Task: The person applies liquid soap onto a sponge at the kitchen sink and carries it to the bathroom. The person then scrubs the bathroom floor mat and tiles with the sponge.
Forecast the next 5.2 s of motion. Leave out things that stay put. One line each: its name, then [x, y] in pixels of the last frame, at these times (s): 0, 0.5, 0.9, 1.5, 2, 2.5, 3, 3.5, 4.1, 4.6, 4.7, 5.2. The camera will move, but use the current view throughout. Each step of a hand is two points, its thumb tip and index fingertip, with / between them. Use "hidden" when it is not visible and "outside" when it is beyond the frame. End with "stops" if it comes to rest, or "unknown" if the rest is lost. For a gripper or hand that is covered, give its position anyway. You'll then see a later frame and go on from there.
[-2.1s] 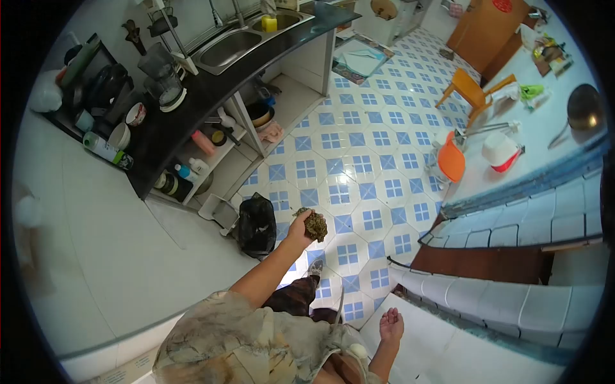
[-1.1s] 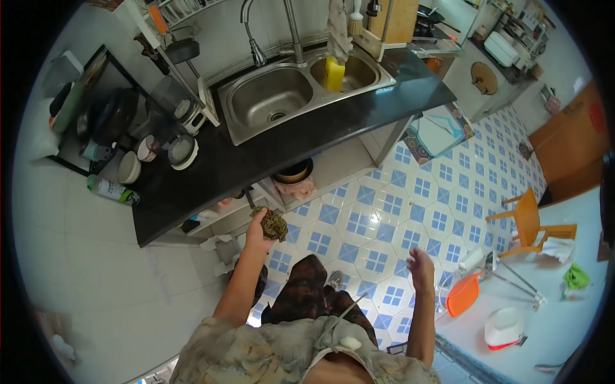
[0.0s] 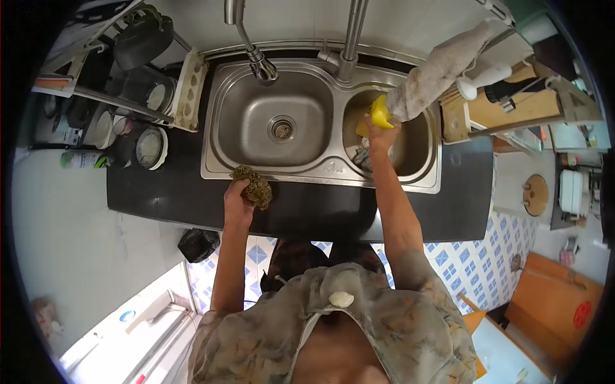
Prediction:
olive-gold scouring sponge: [255, 188] [272, 177] [287, 172] hidden hidden hidden hidden hidden [308, 153] [305, 132] [303, 131] [313, 131]
yellow dish soap bottle: [381, 113] [379, 126] [360, 140] [347, 141] [344, 140] [343, 140] [346, 139] [345, 140] [342, 140] [328, 136] stops
white bottle cap: hidden hidden [362, 129] [332, 134] [330, 134] [329, 134] [326, 132] [321, 130] [322, 124] [286, 115] [282, 116] [294, 118]
left hand: [245, 180]/[249, 173] [249, 157]/[265, 155] [290, 151]/[294, 137] [328, 142]/[330, 124] [329, 140]/[322, 128] [329, 136]/[321, 129] [329, 136]/[320, 131] [323, 138]/[318, 125] [321, 133]/[322, 125] [292, 114]/[294, 116] [290, 115]/[290, 116] [299, 118]/[299, 120]
right hand: [367, 116]/[392, 114] [371, 138]/[393, 125] [357, 157]/[374, 132] [355, 159]/[358, 126] [353, 160]/[352, 123] [350, 158]/[352, 124] [351, 158]/[357, 124] [353, 159]/[359, 125] [352, 157]/[357, 124] [343, 153]/[347, 126] stops

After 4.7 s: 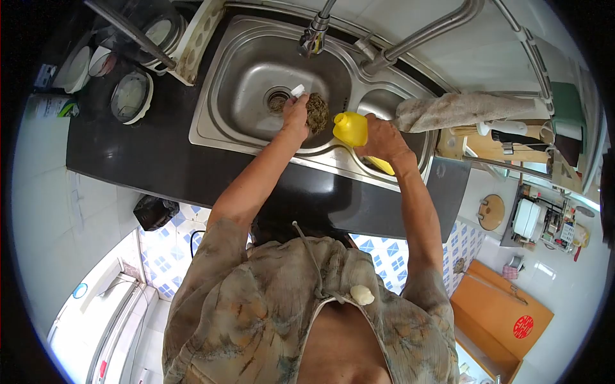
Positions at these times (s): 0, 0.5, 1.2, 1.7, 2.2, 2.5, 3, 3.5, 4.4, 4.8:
olive-gold scouring sponge: [316, 112] [322, 114] [322, 115] [324, 120] [310, 114] [312, 120] [320, 127] [318, 130] [306, 130] [303, 128]
yellow dish soap bottle: [351, 130] [346, 130] [344, 130] [364, 134] [401, 113] [389, 114] [380, 115] stops
white bottle cap: [298, 91] [305, 95] [304, 98] [305, 101] [290, 93] [296, 95] [313, 97] [320, 99] [403, 109] [405, 112]
left hand: [308, 92]/[305, 94] [312, 97]/[308, 98] [311, 100]/[308, 100] [312, 102]/[318, 102] [296, 94]/[301, 95] [300, 97]/[305, 98] [313, 102]/[319, 104] [319, 104]/[328, 107] [310, 104]/[319, 107] [306, 103]/[313, 105]
right hand: [358, 148]/[369, 124] [354, 148]/[367, 125] [353, 148]/[365, 123] [366, 149]/[379, 122] [394, 122]/[417, 112] [387, 117]/[404, 117] [371, 120]/[394, 118] [385, 131]/[404, 122] [393, 113]/[410, 106] [402, 119]/[406, 107]

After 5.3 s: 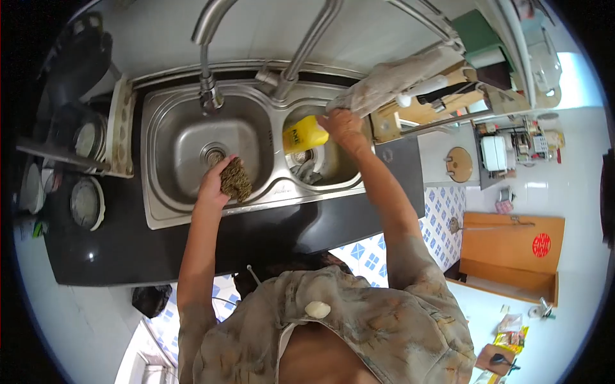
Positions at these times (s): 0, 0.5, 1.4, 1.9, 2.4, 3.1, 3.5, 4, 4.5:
olive-gold scouring sponge: [234, 179] [229, 168] [195, 158] [197, 156] [212, 157] [246, 149] [245, 142] [176, 194] outside
left hand: [226, 157]/[235, 156] [214, 153]/[222, 150] [178, 151]/[185, 143] [178, 152]/[186, 142] [192, 152]/[201, 141] [218, 139]/[215, 138] [198, 280]/[203, 280] outside outside
right hand: [318, 119]/[332, 116] [316, 124]/[330, 117] [315, 118]/[330, 119] [315, 118]/[330, 118] [244, 144]/[238, 139] [245, 128]/[234, 129] [242, 134]/[235, 137] [162, 191]/[154, 192] outside

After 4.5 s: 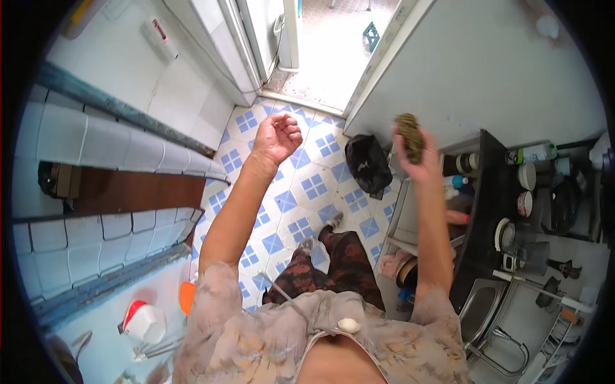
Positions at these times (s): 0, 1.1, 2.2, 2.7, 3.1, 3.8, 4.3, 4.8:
olive-gold scouring sponge: [410, 138] [369, 17] [426, 28] [430, 18] [430, 13] [445, 22] [450, 24] [446, 22]
left hand: [282, 116]/[282, 120] [296, 23]/[297, 24] outside outside outside outside outside outside
right hand: [423, 129]/[407, 123] [375, 13]/[369, 14] [430, 26]/[428, 28] [434, 17]/[432, 19] [434, 12]/[432, 14] [449, 22]/[446, 24] [454, 24]/[451, 26] [449, 22]/[446, 24]

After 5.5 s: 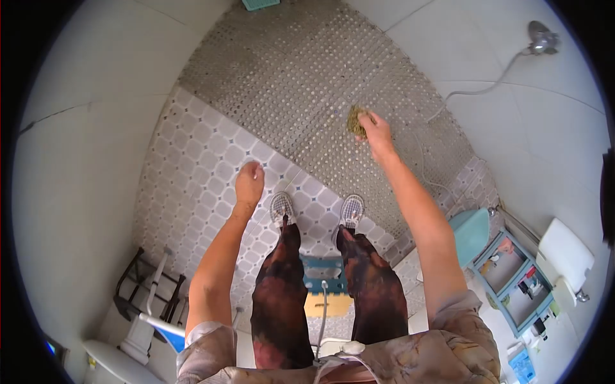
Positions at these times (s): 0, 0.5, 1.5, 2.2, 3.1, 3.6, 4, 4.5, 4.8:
olive-gold scouring sponge: [357, 121] [336, 92] [346, 84] [300, 139] [340, 79] [342, 79] [311, 116] [301, 155] [344, 102]
left hand: [259, 168]/[255, 164] [280, 142]/[276, 130] [279, 152]/[274, 137] [281, 152]/[274, 137] [281, 152]/[274, 136] [281, 152]/[274, 137] [277, 152]/[274, 137] stops
right hand: [361, 115]/[357, 112] [333, 104]/[331, 94] [340, 95]/[340, 90] [310, 137]/[310, 137] [337, 91]/[337, 90] [341, 89]/[342, 87] [324, 121]/[320, 116] [314, 157]/[312, 154] [345, 113]/[346, 112]

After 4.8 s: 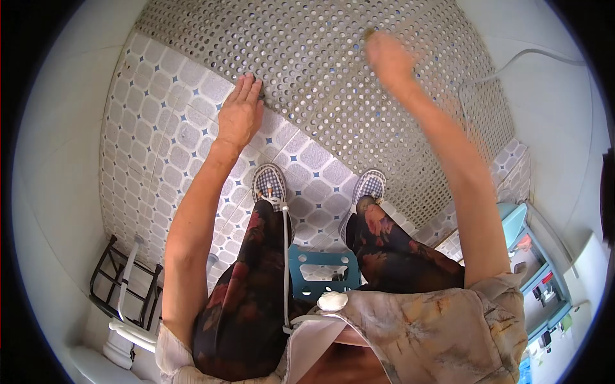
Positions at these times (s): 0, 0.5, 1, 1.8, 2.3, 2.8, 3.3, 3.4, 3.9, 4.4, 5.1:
olive-gold scouring sponge: [369, 35] [343, 42] [349, 35] [344, 63] [374, 42] [394, 26] [365, 30] [389, 22] [347, 9] hidden hidden
left hand: [257, 102]/[258, 81] [248, 103]/[256, 81] [246, 105]/[255, 82] [250, 103]/[256, 81] [251, 103]/[257, 81] [252, 104]/[257, 80] [253, 106]/[256, 81] [253, 105]/[256, 81] [255, 105]/[256, 81] [275, 101]/[263, 74] [294, 106]/[283, 69]
right hand: [370, 51]/[371, 50] [341, 56]/[340, 52] [350, 46]/[351, 42] [352, 81]/[352, 79] [372, 61]/[373, 62] [390, 34]/[394, 36] [367, 41]/[371, 42] [379, 34]/[382, 38] [355, 18]/[361, 12] [351, 27]/[351, 12] [396, 89]/[395, 77]

